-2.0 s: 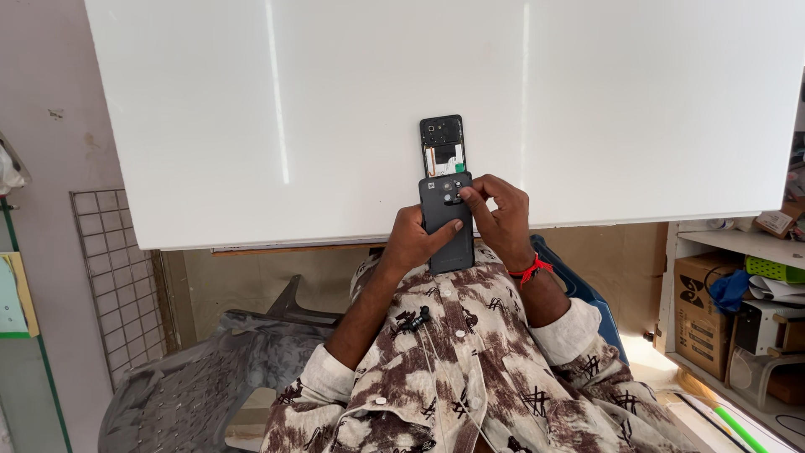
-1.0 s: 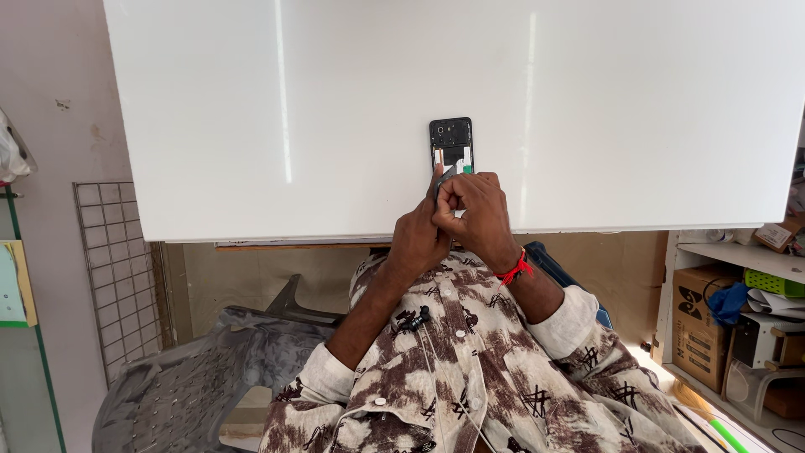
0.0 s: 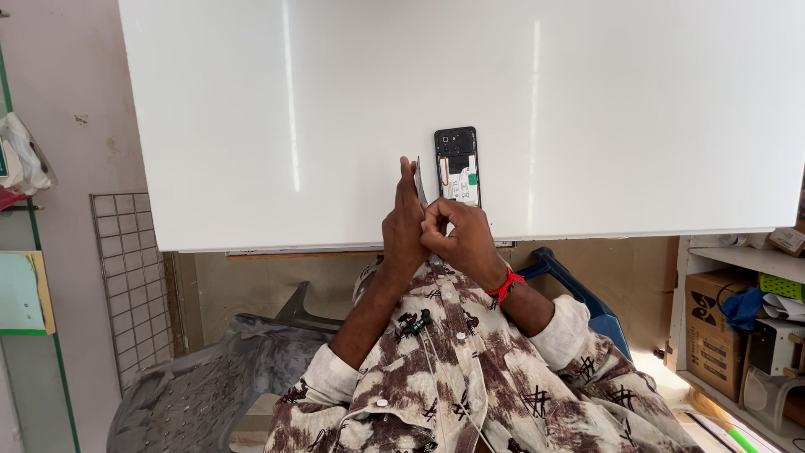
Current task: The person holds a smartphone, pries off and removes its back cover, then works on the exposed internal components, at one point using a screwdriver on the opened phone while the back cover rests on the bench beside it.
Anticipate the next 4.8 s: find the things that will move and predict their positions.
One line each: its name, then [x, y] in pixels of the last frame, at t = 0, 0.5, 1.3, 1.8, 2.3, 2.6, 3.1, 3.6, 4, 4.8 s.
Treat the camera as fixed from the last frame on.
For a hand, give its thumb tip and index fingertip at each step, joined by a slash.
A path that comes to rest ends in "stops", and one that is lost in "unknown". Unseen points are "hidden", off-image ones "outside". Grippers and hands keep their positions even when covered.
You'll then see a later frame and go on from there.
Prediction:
dark grey phone back cover: [421, 194] [427, 189] [409, 207] [372, 178] [368, 178] [379, 202] stops
opened smartphone with exposed battery: [458, 171] [458, 171] [458, 171] [458, 171] [458, 171] [458, 171] [458, 171] [433, 203] [445, 211] [436, 211]
left hand: [434, 208]/[398, 161] [440, 209]/[413, 166] [410, 205]/[389, 161] [379, 174]/[350, 141] [374, 179]/[342, 145] [369, 201]/[362, 188] [422, 234]/[418, 219] [430, 239]/[431, 223] [437, 240]/[437, 230] [440, 235]/[427, 199]
right hand: [425, 224]/[433, 227] [425, 203]/[431, 207] [458, 256]/[469, 254] [537, 277]/[553, 281] [510, 261]/[503, 263] [498, 251]/[503, 245] [461, 219]/[457, 215] [458, 233]/[457, 220] [464, 233]/[462, 223] [463, 224]/[470, 205]

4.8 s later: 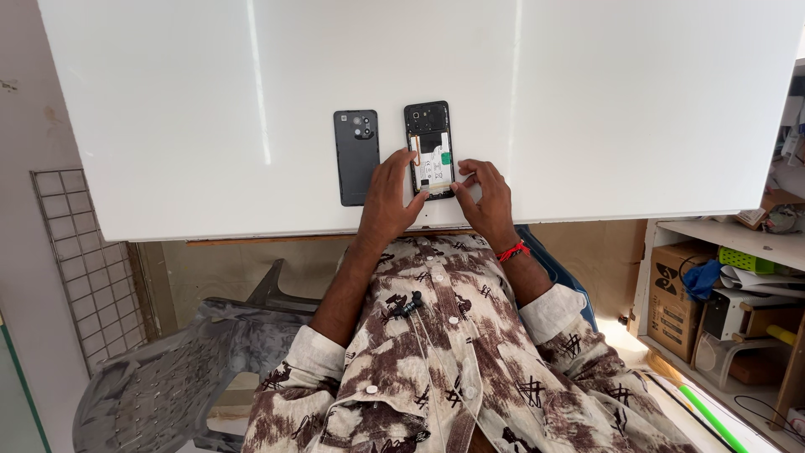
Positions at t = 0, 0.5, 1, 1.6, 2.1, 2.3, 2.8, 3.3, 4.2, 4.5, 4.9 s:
opened smartphone with exposed battery: [430, 150] [429, 144] [430, 149] [376, 140] [371, 153] [370, 167] [391, 189] [403, 191] stops
left hand: [426, 195]/[413, 153] [430, 179]/[407, 143] [429, 156]/[416, 131] [367, 147]/[360, 126] [330, 169]/[376, 136] [340, 170]/[385, 143] [372, 179]/[422, 160] [379, 180]/[432, 172] stops
right hand: [453, 183]/[461, 162] [433, 168]/[447, 141] [436, 157]/[445, 141] [489, 239]/[471, 235] [431, 212]/[437, 231] [427, 201]/[438, 213] [461, 191]/[455, 199] [453, 188]/[447, 195] stops

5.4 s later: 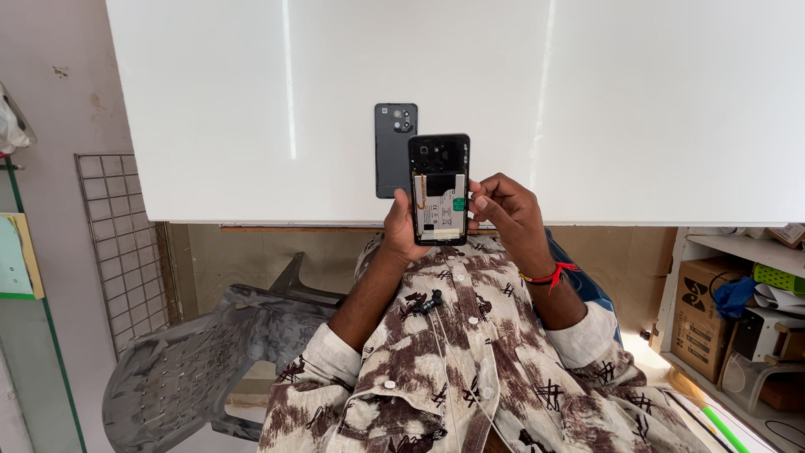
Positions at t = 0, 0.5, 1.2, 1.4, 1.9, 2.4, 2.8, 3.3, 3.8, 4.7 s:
opened smartphone with exposed battery: [439, 190] [421, 170] [432, 175] [406, 189] [401, 223] [320, 289] [288, 320] [306, 335] [335, 300] [441, 183]
red-capped precision screwdriver: hidden hidden hidden hidden hidden [306, 229] [306, 229] [306, 268] [367, 262] [496, 249]
wood-edged white workbench drawer: [364, 228] [364, 228] [364, 228] [364, 228] [342, 228] [367, 241] [367, 255] [367, 255] [369, 254] [356, 224]
left hand: [400, 188]/[459, 171] [405, 180]/[432, 147] [425, 191]/[419, 147] [395, 194]/[399, 153] [371, 230]/[396, 183] [286, 297]/[301, 255] [256, 332]/[265, 290] [274, 347]/[281, 307] [301, 302]/[333, 262] [397, 157]/[455, 142]
right hand: [479, 197]/[477, 199] [451, 218]/[443, 213] [485, 183]/[477, 188] [471, 205]/[454, 216] [444, 242]/[446, 229] [439, 247]/[439, 246] [385, 270]/[388, 264] [309, 279]/[305, 270] [383, 305]/[382, 301] [492, 250]/[490, 248]

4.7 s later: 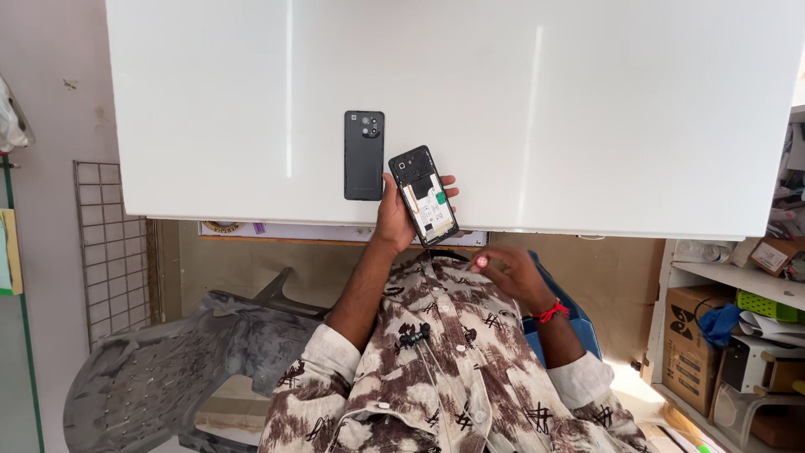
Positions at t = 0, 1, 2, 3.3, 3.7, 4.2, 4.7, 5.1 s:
opened smartphone with exposed battery: [424, 195] [420, 166] [432, 171] [426, 172] [426, 174] [430, 185] [432, 189] [436, 192]
red-capped precision screwdriver: [475, 263] [491, 197] [473, 184] [559, 267] [570, 276] [535, 246] [479, 173] [488, 172]
left hand: [382, 166]/[439, 156] [386, 131]/[451, 139] [407, 130]/[464, 146] [404, 135]/[459, 152] [405, 138]/[458, 157] [413, 146]/[461, 148] [412, 137]/[467, 141] [419, 141]/[472, 145]
right hand: [472, 265]/[471, 264] [480, 200]/[524, 172] [457, 189]/[480, 161] [551, 259]/[546, 265] [557, 269]/[560, 251] [545, 241]/[532, 219] [485, 175]/[489, 164] [497, 178]/[506, 166]

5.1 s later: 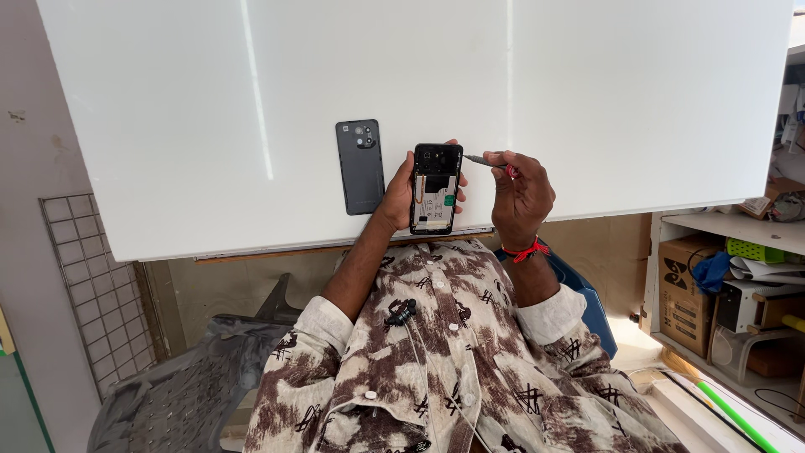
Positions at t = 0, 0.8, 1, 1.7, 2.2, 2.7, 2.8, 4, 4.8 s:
red-capped precision screwdriver: [489, 164] [492, 164] [487, 166] [482, 152] [485, 147] [476, 141] stops
right hand: [498, 166]/[507, 153] [500, 169]/[509, 159] [494, 169]/[498, 165] [487, 154]/[491, 151] [477, 147]/[490, 140] [481, 137]/[490, 141] [479, 140]/[490, 145] [473, 131]/[489, 139] [478, 150]/[484, 147]

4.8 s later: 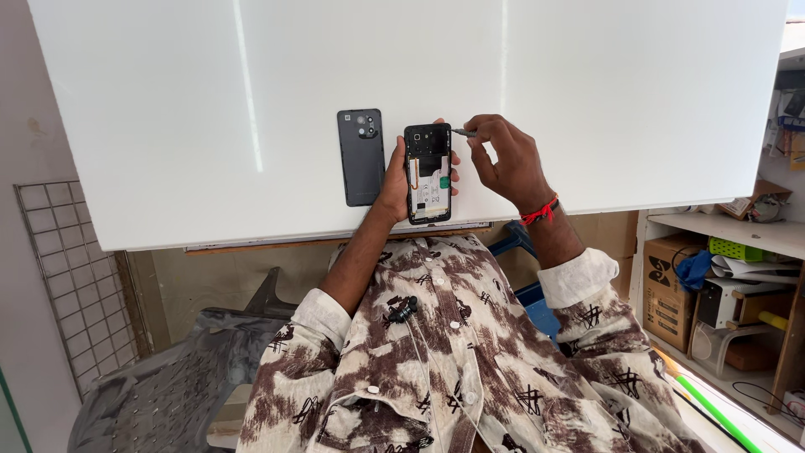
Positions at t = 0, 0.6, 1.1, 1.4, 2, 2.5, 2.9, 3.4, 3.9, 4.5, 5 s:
opened smartphone with exposed battery: [428, 174] [423, 173] [425, 170] [428, 170] [425, 171] [419, 169] [415, 167] [406, 172] [405, 169] stops
red-capped precision screwdriver: [469, 133] [482, 205] [475, 207] [476, 208] [469, 210] [461, 208] [466, 204] [464, 200] [464, 192] [462, 179] [455, 189]
left hand: [394, 127]/[446, 115] [393, 140]/[437, 120] [397, 136]/[447, 130] [399, 134]/[450, 130] [391, 139]/[452, 141] [386, 144]/[435, 132] [382, 143]/[428, 129] [417, 171]/[410, 141] [419, 169]/[406, 136] [411, 162]/[406, 130] [379, 146]/[424, 129]
right hand: [473, 140]/[480, 137] [480, 202]/[494, 185] [470, 206]/[483, 192] [470, 206]/[483, 193] [459, 209]/[477, 214] [464, 212]/[475, 218] [466, 214]/[480, 213] [465, 192]/[481, 204] [467, 194]/[479, 194] [467, 182]/[479, 179] [466, 191]/[468, 186]

